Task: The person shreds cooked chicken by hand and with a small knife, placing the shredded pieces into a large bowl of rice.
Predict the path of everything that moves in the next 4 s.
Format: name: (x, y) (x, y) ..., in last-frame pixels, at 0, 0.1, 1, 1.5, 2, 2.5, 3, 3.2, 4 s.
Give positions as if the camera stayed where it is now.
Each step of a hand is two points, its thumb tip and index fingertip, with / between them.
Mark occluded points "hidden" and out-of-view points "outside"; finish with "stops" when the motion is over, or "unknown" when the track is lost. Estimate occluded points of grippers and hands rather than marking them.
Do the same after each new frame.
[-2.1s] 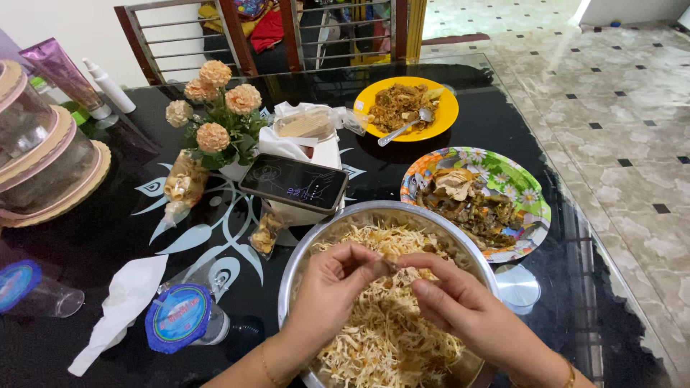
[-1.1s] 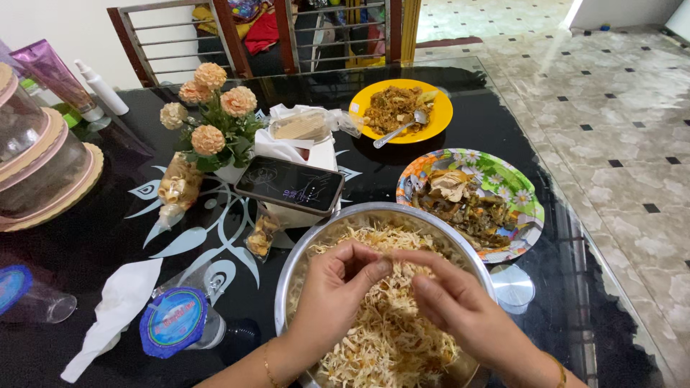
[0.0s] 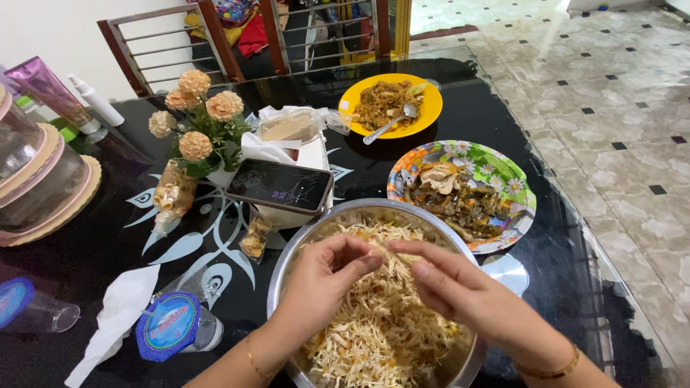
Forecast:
small knife with red handle: (395, 257) (390, 262) (389, 252) (387, 245) (393, 247) (390, 259) (392, 251) (392, 241) hidden
small sliver of chicken: (378, 251) (383, 256) (384, 259) (385, 261) (387, 262) (378, 251) (383, 253) (394, 258) hidden
left hand: (378, 259)/(379, 260) (375, 260)/(378, 263) (386, 267)/(381, 271) (390, 262)/(376, 258) (386, 273)/(377, 274) (378, 257)/(380, 258) (385, 256)/(380, 260) (393, 273)/(383, 271) (414, 330)/(412, 302)
right hand: (417, 266)/(392, 248) (408, 276)/(380, 252) (403, 270)/(389, 261) (406, 265)/(398, 266) (412, 262)/(405, 267) (408, 276)/(392, 252) (404, 268)/(391, 257) (412, 261)/(399, 253) (438, 248)/(424, 238)

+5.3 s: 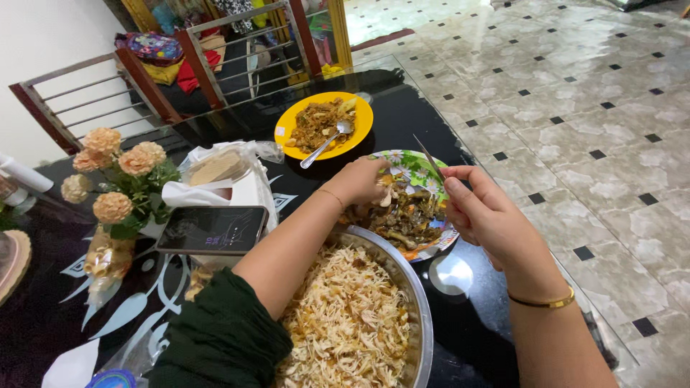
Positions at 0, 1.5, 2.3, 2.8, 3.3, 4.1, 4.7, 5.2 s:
small knife with red handle: (437, 169) hidden (366, 235) (339, 259) (342, 263) (347, 273) (332, 298) (331, 295)
piece of white chicken meat: (384, 192) (383, 181) (340, 220) (279, 263) (257, 291) (253, 302) (253, 296) (252, 296)
chicken chunk with browned skin: hidden (359, 180) (354, 193) (351, 201) stops
left hand: (382, 195)/(390, 167) (379, 192)/(368, 172) (349, 244)/(360, 228) (296, 267)/(302, 251) (287, 290)/(299, 276) (286, 302)/(295, 291) stops
right hand: (452, 184)/(438, 177) (399, 201)/(396, 173) (384, 230)/(362, 234) (355, 275)/(334, 252) (355, 290)/(340, 254) (363, 294)/(348, 260) (348, 321)/(331, 275) (355, 311)/(341, 270)

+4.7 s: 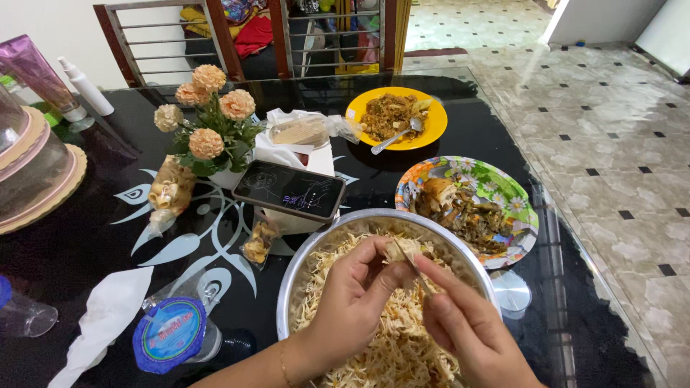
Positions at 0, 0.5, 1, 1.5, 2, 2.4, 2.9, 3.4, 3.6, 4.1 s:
small knife with red handle: (423, 279) (419, 276) (432, 276) (446, 260) (440, 258) (416, 277) (424, 272) (452, 251) (422, 269) (415, 274)
piece of white chicken meat: (401, 251) (401, 251) (403, 253) (395, 253) (396, 255) (394, 250) (398, 253) (384, 247) (399, 251) (393, 252)
left hand: (403, 266)/(409, 263) (405, 269)/(408, 264) (401, 269)/(407, 260) (399, 264)/(400, 263) (399, 269)/(398, 266) (400, 267)/(392, 274) (397, 265)/(399, 270) (394, 255)/(399, 251) (400, 265)/(405, 257) (402, 262)/(401, 264)
right hand: (440, 304)/(422, 257) (444, 297)/(432, 256) (452, 291)/(433, 257) (464, 286)/(448, 253) (452, 287)/(433, 256) (432, 309)/(413, 267) (445, 295)/(431, 256) (457, 278)/(441, 251) (430, 293)/(410, 257) (430, 300)/(411, 258)

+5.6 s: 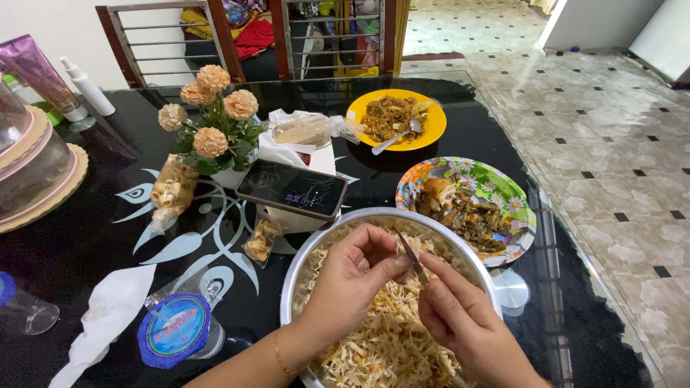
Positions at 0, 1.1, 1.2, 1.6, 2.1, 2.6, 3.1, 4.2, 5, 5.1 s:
small knife with red handle: (418, 269) (417, 269) (423, 258) (436, 248) (425, 258) (443, 252) (420, 264) (438, 254) (436, 257) (423, 267)
left hand: (405, 258)/(398, 250) (400, 253)/(380, 233) (400, 257)/(384, 238) (401, 257)/(382, 238) (403, 257)/(387, 234) (400, 255)/(388, 229) (403, 258)/(385, 232) (401, 258)/(396, 246) stops
right hand: (435, 288)/(416, 257) (446, 280)/(431, 245) (434, 281)/(415, 251) (453, 269)/(435, 245) (433, 282)/(413, 251) (458, 267)/(441, 238) (432, 286)/(413, 254) (442, 278)/(423, 249) (449, 275)/(431, 244) (440, 287)/(421, 250)

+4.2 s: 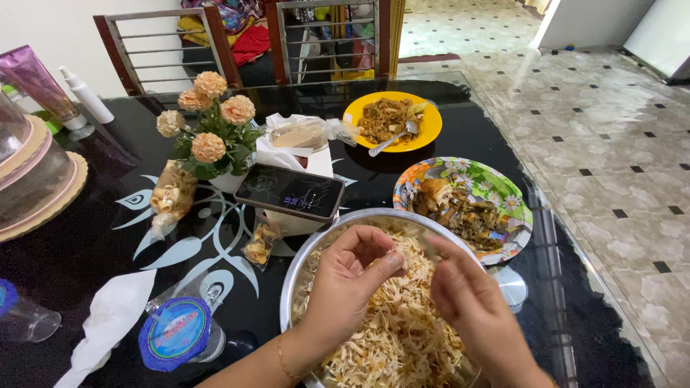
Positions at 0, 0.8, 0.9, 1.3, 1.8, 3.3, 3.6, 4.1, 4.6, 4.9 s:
small knife with red handle: (433, 254) (432, 257) (420, 267) (416, 274) (424, 273) (548, 237) (491, 236) (442, 261) (455, 284) (452, 285)
piece of white chicken meat: (396, 254) (403, 248) (399, 250) (395, 251) (410, 268) hidden hidden hidden hidden hidden
chicken chunk with browned skin: (433, 194) (433, 194) (433, 194) (433, 194) (433, 194) (462, 177) (456, 214) (424, 262) (379, 270) (368, 275)
left hand: (397, 258)/(391, 246) (399, 269)/(392, 243) (399, 266)/(392, 244) (396, 262)/(386, 246) (410, 273)/(401, 260) (456, 164)/(459, 165) (448, 221)/(446, 202) (434, 280)/(421, 240) (381, 286)/(391, 249) (372, 300)/(370, 260)
right hand: (438, 277)/(419, 250) (444, 274)/(427, 244) (436, 286)/(417, 251) (435, 290)/(414, 256) (438, 293)/(415, 267) (566, 234)/(532, 220) (512, 237)/(483, 206) (457, 278)/(435, 257) (467, 272)/(439, 262) (462, 270)/(470, 309)

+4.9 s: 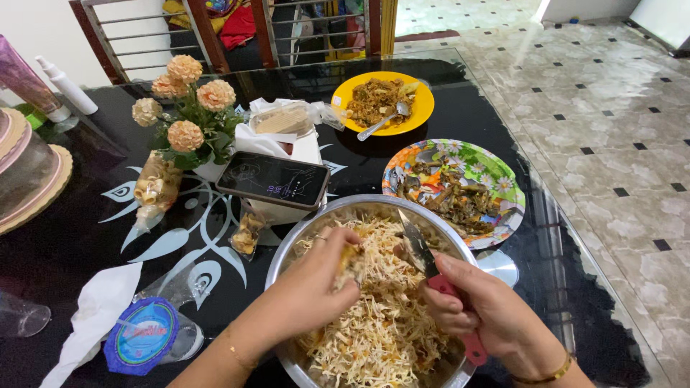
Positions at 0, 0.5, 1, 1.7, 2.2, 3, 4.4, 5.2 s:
small knife with red handle: (430, 269) (430, 270) (424, 257) (417, 241) (406, 248) (387, 260) stops
small piece of dark chicken meat: hidden (386, 251) (395, 249) (381, 260) (389, 253) (384, 265) (378, 270) (380, 271)
left hand: (350, 287)/(351, 247) (386, 260)/(385, 246) (392, 262)/(387, 253) (383, 266)/(385, 263) (379, 266)/(384, 261) (384, 265)/(382, 262) (378, 268)/(382, 270) (381, 272)/(382, 273)
right hand: (441, 254)/(448, 294) (438, 272)/(406, 265) (420, 269)/(408, 241) (428, 258)/(417, 235) (421, 266)/(406, 237) (407, 288)/(398, 260) (400, 286)/(390, 241) (403, 285)/(391, 257)

